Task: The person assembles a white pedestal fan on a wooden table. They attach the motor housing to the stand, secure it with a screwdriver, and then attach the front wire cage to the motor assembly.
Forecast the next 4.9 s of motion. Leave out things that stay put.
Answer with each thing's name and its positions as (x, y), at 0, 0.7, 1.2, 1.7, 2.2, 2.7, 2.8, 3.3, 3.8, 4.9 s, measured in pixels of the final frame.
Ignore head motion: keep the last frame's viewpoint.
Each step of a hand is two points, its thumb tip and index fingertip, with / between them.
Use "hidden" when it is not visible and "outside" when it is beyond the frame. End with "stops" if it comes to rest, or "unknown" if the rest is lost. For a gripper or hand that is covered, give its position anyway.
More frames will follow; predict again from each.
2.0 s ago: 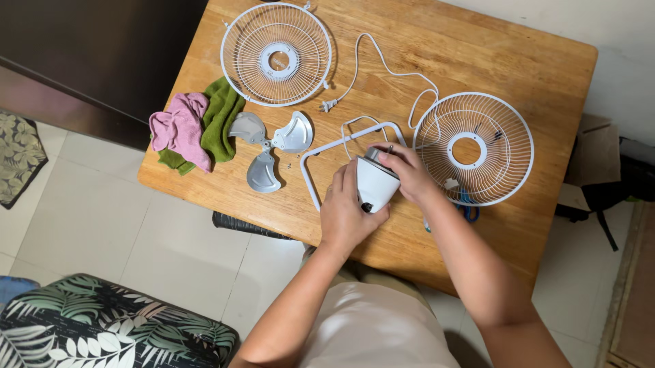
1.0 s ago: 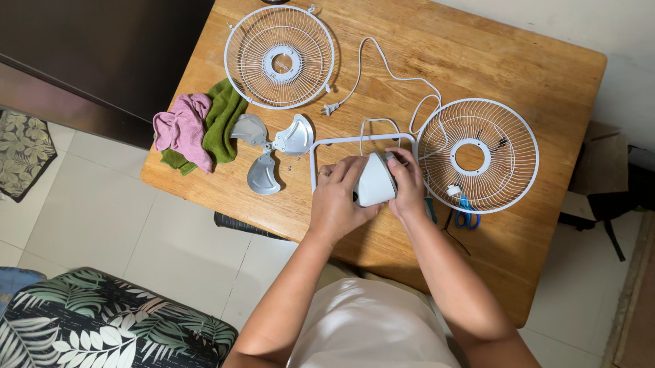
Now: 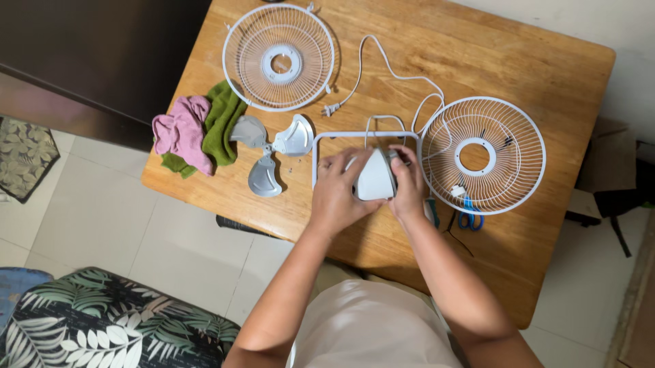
white fan motor housing with stand: (375, 176) (369, 178) (370, 177) (368, 176) (365, 176) (366, 175) (366, 175) (369, 175) (369, 175) (380, 140)
left hand: (380, 204)/(370, 152) (370, 212)/(349, 160) (374, 204)/(348, 160) (377, 203)/(349, 156) (373, 205)/(345, 159) (374, 203)/(345, 160) (374, 203)/(344, 161) (376, 204)/(348, 160) (377, 203)/(348, 158) (384, 148)/(339, 118)
right hand: (395, 161)/(391, 149) (403, 158)/(395, 149) (403, 159)/(397, 148) (400, 158)/(396, 148) (398, 159)/(392, 147) (403, 157)/(396, 145) (403, 157)/(396, 145) (404, 157)/(397, 146) (401, 158)/(396, 147) (409, 107)/(378, 113)

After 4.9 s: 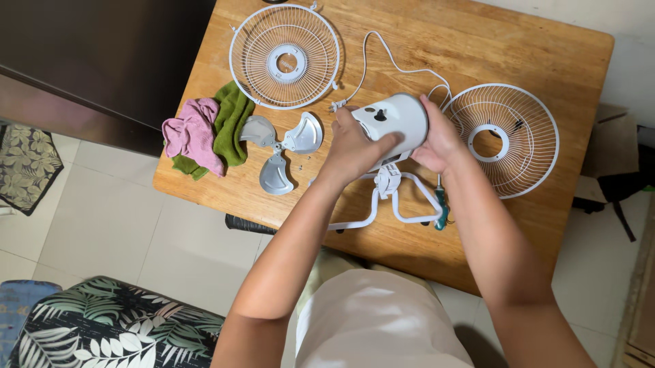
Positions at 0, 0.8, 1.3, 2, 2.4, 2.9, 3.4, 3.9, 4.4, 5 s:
white fan motor housing with stand: (393, 131) (435, 168) (435, 167) (434, 185) (432, 191) (412, 174) (393, 151) (386, 152) (380, 158) (363, 155)
left hand: (400, 138)/(351, 111) (441, 200)/(436, 178) (442, 206)/(431, 168) (424, 225)/(430, 188) (413, 227)/(418, 199) (409, 222)/(394, 157) (393, 169)/(370, 127) (373, 136)/(368, 131) (375, 146)/(366, 127) (361, 144)/(351, 136)
right hand: (421, 96)/(389, 105) (483, 136)/(440, 129) (477, 135)/(439, 128) (485, 154)/(441, 146) (478, 160)/(431, 147) (441, 124)/(399, 131) (431, 110)/(397, 119) (408, 148)/(398, 120) (405, 144)/(385, 131) (368, 151)/(369, 144)

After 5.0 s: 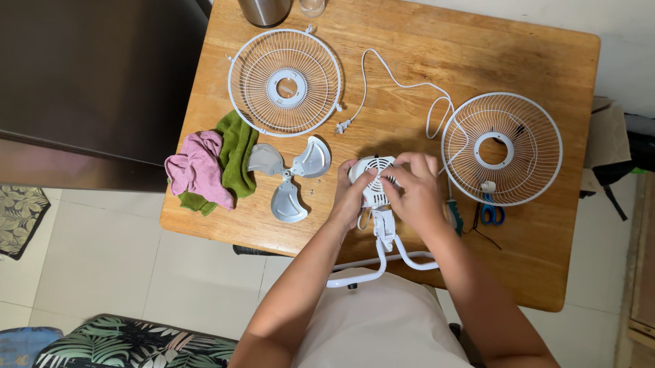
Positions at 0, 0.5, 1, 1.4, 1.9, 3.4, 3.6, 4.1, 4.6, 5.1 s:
teal-handled screwdriver: (453, 212) (453, 212) (447, 198) (446, 189) (449, 208) (437, 196) (436, 195) (443, 179) (435, 185) (438, 195)
right hand: (383, 180)/(384, 174) (387, 181)/(390, 176) (446, 207)/(457, 193) (446, 205)/(450, 176) (446, 211)/(464, 195) (431, 195)/(450, 181) (430, 195)/(448, 181) (428, 178)/(456, 165) (430, 195)/(434, 170) (432, 204)/(433, 185)

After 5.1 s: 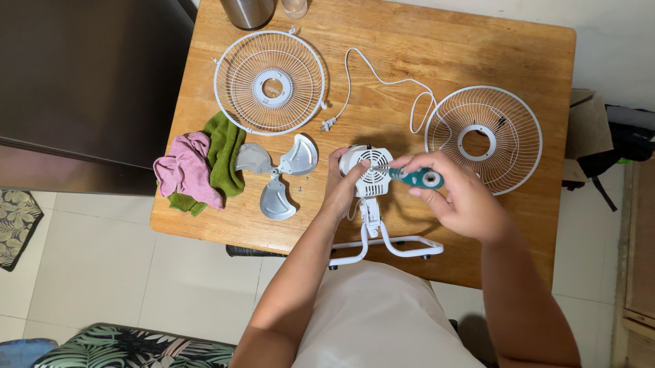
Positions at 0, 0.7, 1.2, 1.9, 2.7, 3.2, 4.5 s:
teal-handled screwdriver: (412, 176) (404, 172) (402, 163) (401, 156) (396, 160) (394, 162) (391, 164)
right hand: (410, 188)/(410, 168) (404, 185)/(423, 158) (410, 170)/(413, 151) (400, 169)/(410, 146) (399, 181)/(391, 165) (388, 176)/(405, 162) (376, 180)/(399, 155)

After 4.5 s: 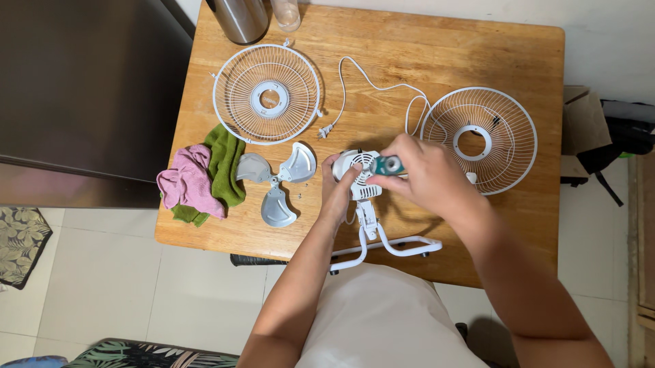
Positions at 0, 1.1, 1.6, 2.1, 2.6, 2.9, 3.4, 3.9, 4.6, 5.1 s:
white fan motor housing with stand: (360, 175) (362, 174) (362, 174) (360, 175) (360, 174) (361, 174) (356, 174) (377, 160) (362, 187) (356, 193)
teal-handled screwdriver: (384, 166) (396, 170) (405, 164) (388, 169) (395, 167) (398, 168) (459, 158) (447, 178) (428, 197) (448, 219)
left hand: (358, 165)/(340, 154) (359, 165)/(341, 155) (358, 165)/(340, 156) (356, 165)/(339, 156) (357, 164)/(339, 155) (358, 164)/(339, 155) (349, 165)/(338, 154) (385, 185)/(349, 135) (372, 216)/(340, 171) (342, 221)/(333, 167)
right hand: (370, 181)/(391, 157) (372, 170)/(412, 166) (374, 161)/(417, 161) (377, 183)/(382, 163) (372, 172)/(393, 162) (373, 168)/(397, 162) (453, 161)/(466, 156) (432, 187)/(437, 171) (416, 218)/(430, 196) (383, 173)/(372, 168)

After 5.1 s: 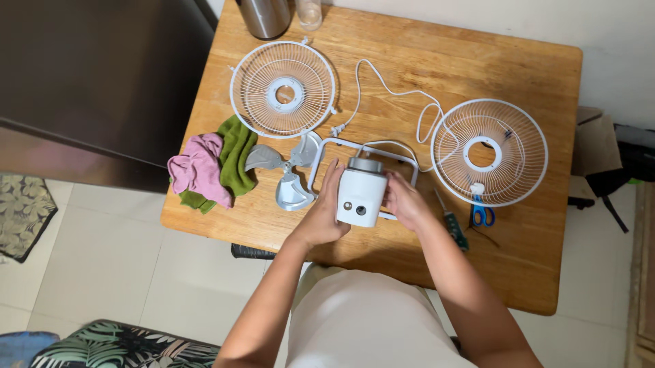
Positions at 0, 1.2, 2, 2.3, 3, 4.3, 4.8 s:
white fan motor housing with stand: (361, 194) (356, 197) (386, 153) (377, 156) (382, 173) (374, 172) (377, 171)
white wire fan cage without clips: (488, 153) (488, 153) (488, 153) (488, 153) (488, 153) (479, 161) (411, 152)
small white plastic knob: (477, 188) (477, 188) (477, 188) (477, 188) (477, 188) (477, 188) (448, 183)
left hand: (346, 221)/(341, 166) (372, 230)/(332, 203) (342, 184)/(332, 160) (388, 184)/(348, 136) (376, 169)/(369, 149) (382, 188)/(368, 161) (334, 161)/(329, 147)
right hand: (390, 178)/(379, 171) (368, 207)/(360, 197) (365, 182)/(377, 181) (368, 196)/(381, 189) (367, 206)/(392, 203) (479, 206)/(485, 200) (467, 183)/(465, 174)

